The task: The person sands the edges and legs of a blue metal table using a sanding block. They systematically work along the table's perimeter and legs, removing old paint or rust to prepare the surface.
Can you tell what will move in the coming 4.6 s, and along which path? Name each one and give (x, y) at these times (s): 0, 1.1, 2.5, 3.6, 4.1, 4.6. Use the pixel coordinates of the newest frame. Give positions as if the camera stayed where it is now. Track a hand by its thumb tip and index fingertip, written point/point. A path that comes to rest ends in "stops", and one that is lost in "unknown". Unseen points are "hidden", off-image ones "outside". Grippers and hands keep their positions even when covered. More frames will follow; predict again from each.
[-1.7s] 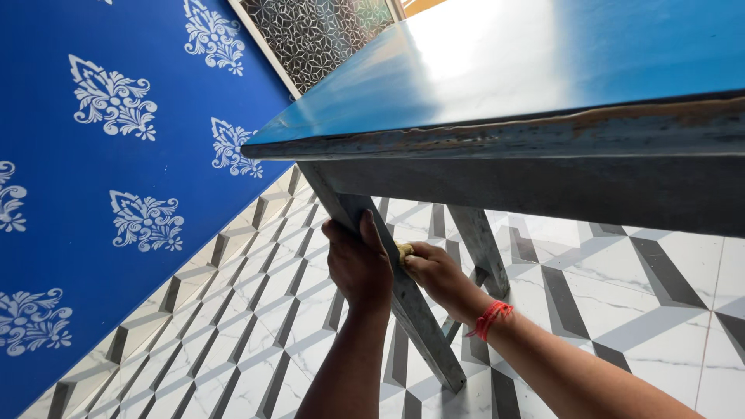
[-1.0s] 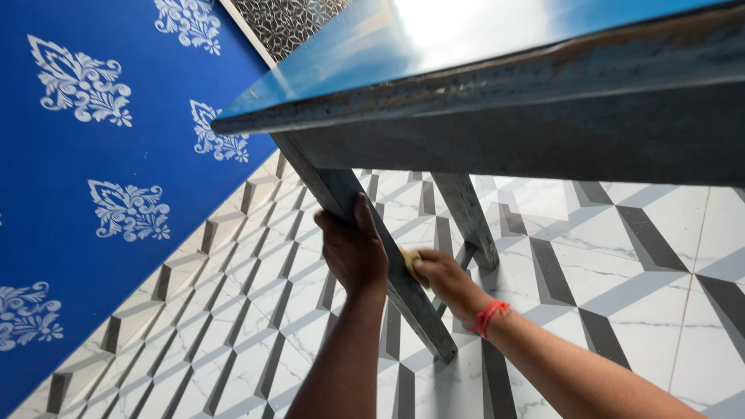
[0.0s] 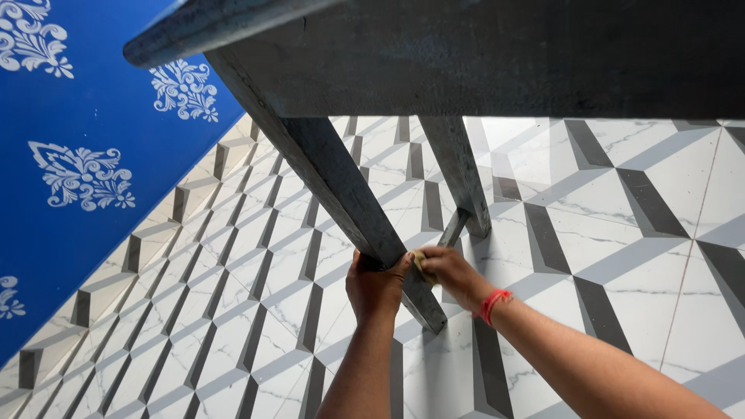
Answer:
yellow sanding pad: (419, 262) (406, 238) (331, 137) (230, 87) (170, 109) (235, 100)
left hand: (413, 255)/(386, 247) (406, 248)/(381, 232) (317, 138)/(274, 118) (275, 172)/(233, 155) (270, 185)/(227, 169) (253, 149)/(266, 127)
right hand: (423, 263)/(410, 265) (407, 239)/(392, 239) (326, 127)/(321, 140) (325, 188)/(247, 149) (248, 176)/(200, 153) (332, 169)/(283, 159)

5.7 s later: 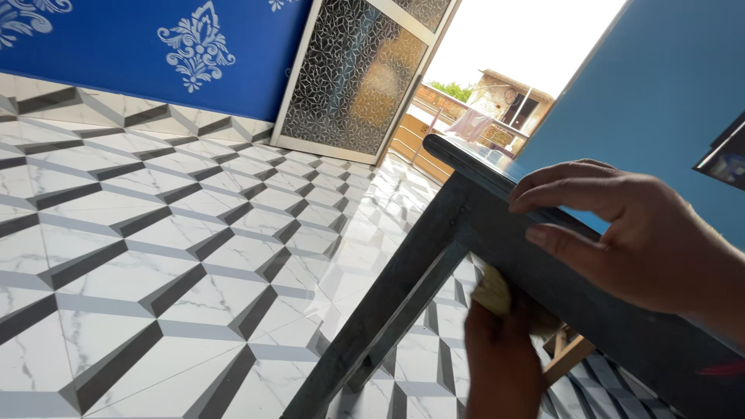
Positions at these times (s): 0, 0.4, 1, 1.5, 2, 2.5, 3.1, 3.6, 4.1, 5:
yellow sanding pad: (508, 300) (471, 278) (487, 285) (518, 309) (576, 349) (646, 392) (691, 411) outside outside (628, 361)
left hand: (522, 296)/(517, 271) (461, 257)/(473, 253) (487, 271)/(499, 263) (515, 290)/(524, 287) (565, 315)/(567, 302) (643, 363)/(646, 348) (693, 392)/(693, 377) outside outside (629, 335)/(626, 320)
right hand: (534, 241)/(517, 213) (545, 234)/(526, 218) (541, 231)/(519, 217) (536, 237)/(518, 221) (535, 269)/(497, 241) (684, 341)/(623, 281) outside outside outside outside

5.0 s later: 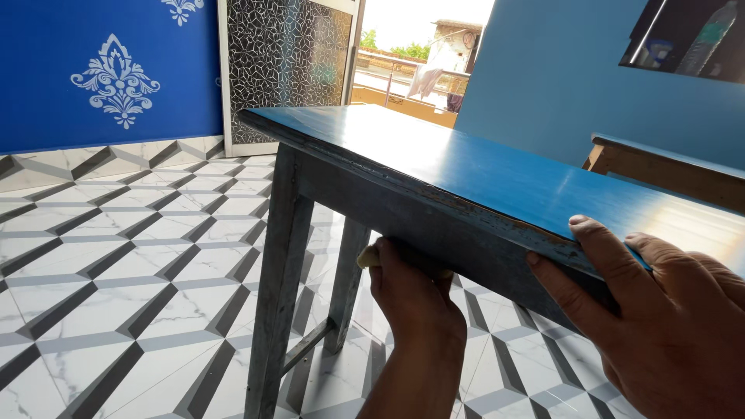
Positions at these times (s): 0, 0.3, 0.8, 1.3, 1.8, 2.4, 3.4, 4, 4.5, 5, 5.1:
yellow sanding pad: (396, 261) (511, 319) (471, 292) (463, 296) (479, 302) (421, 267) (374, 251) (346, 249) (314, 241) (295, 226) (303, 227)
left hand: (380, 241)/(401, 229) (495, 298)/(493, 273) (450, 268)/(468, 252) (444, 273)/(470, 265) (467, 283)/(491, 270) (402, 248)/(430, 234) (359, 243)/(381, 224) (348, 231)/(368, 213) (324, 226)/(344, 206) (300, 212)/(318, 194) (314, 220)/(329, 203)
right hand: (577, 307)/(541, 268) (594, 318)/(552, 269) (584, 307)/(553, 267) (514, 348)/(511, 305) (543, 339)/(542, 291) (556, 351)/(555, 303) (438, 307)/(419, 252) (376, 290)/(347, 235) (345, 270)/(296, 213) (353, 267)/(305, 220) (331, 266)/(294, 215)

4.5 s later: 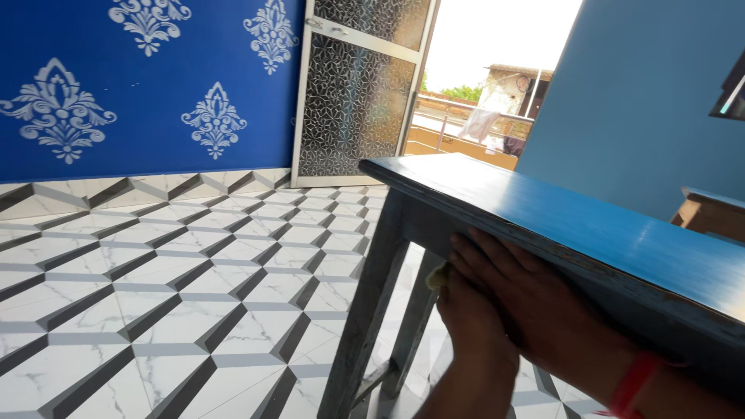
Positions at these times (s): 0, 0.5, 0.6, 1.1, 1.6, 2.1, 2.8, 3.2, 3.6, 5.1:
yellow sanding pad: (440, 278) (424, 263) (431, 265) (426, 259) (440, 266) (453, 267) (543, 310) (608, 342) (647, 364) outside
left hand: (452, 266)/(469, 248) (433, 251)/(445, 235) (445, 259)/(455, 244) (435, 254)/(449, 241) (452, 260)/(466, 247) (460, 260)/(474, 251) (523, 287)/(544, 282) (579, 313)/(602, 311) (658, 358)/(667, 346) (732, 407)/(723, 376)
right hand: (488, 310)/(448, 254) (493, 308)/(452, 260) (479, 305)/(449, 256) (471, 301)/(440, 251) (496, 308)/(455, 265) (531, 326)/(487, 279) (620, 370)/(613, 308) (695, 399)/(691, 337) outside/(723, 356) outside

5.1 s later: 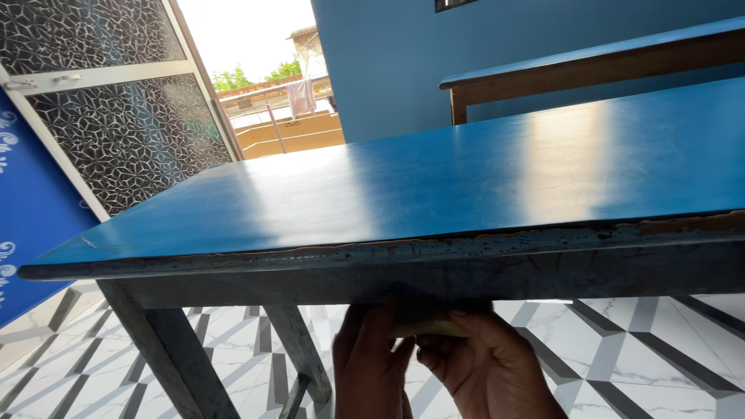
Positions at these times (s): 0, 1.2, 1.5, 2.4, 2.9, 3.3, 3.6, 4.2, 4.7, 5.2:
yellow sanding pad: (428, 324) (574, 325) (535, 316) (596, 313) (638, 318) (685, 303) (653, 318) outside hidden hidden
left hand: (409, 320)/(407, 291) (450, 299)/(430, 271) (488, 279)/(478, 257) (561, 270)/(549, 260) (620, 281)/(602, 270) (635, 262)/(610, 243) (593, 277)/(573, 256) (692, 324)/(665, 324) outside outside
right hand: (465, 312)/(437, 299) (616, 308)/(578, 290) (574, 303)/(538, 290) (622, 307)/(580, 285) (678, 310)/(633, 268) (737, 290)/(698, 275) (708, 303)/(663, 292) outside outside outside

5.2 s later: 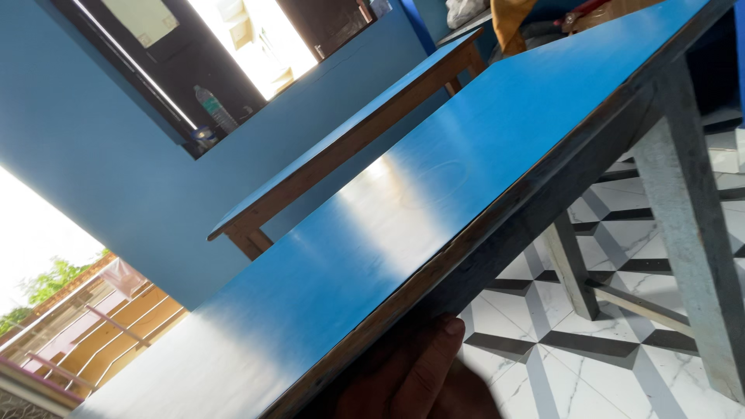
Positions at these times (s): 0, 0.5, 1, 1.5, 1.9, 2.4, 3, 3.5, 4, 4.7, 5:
yellow sanding pad: hidden hidden (588, 233) (612, 209) (632, 189) (658, 162) (666, 163) (672, 163) (641, 184) (602, 211) (556, 253)
left hand: (434, 351)/(442, 328) (506, 291)/(515, 270) (589, 274)/(610, 206) (654, 208)/(669, 134) (688, 171)/(706, 92) (703, 159)/(715, 88) (711, 165)/(718, 88) (702, 174)/(710, 94) (696, 183)/(703, 99) (614, 242)/(623, 167) (548, 293)/(553, 223)
right hand: (435, 333)/(412, 329) (474, 303)/(449, 297) (588, 237)/(558, 228) (610, 203)/(575, 197) (618, 190)/(576, 192) (670, 166)/(628, 162) (653, 169)/(620, 166) (677, 146)/(657, 152) (665, 158)/(628, 163) (609, 204)/(592, 191) (571, 234)/(546, 227)

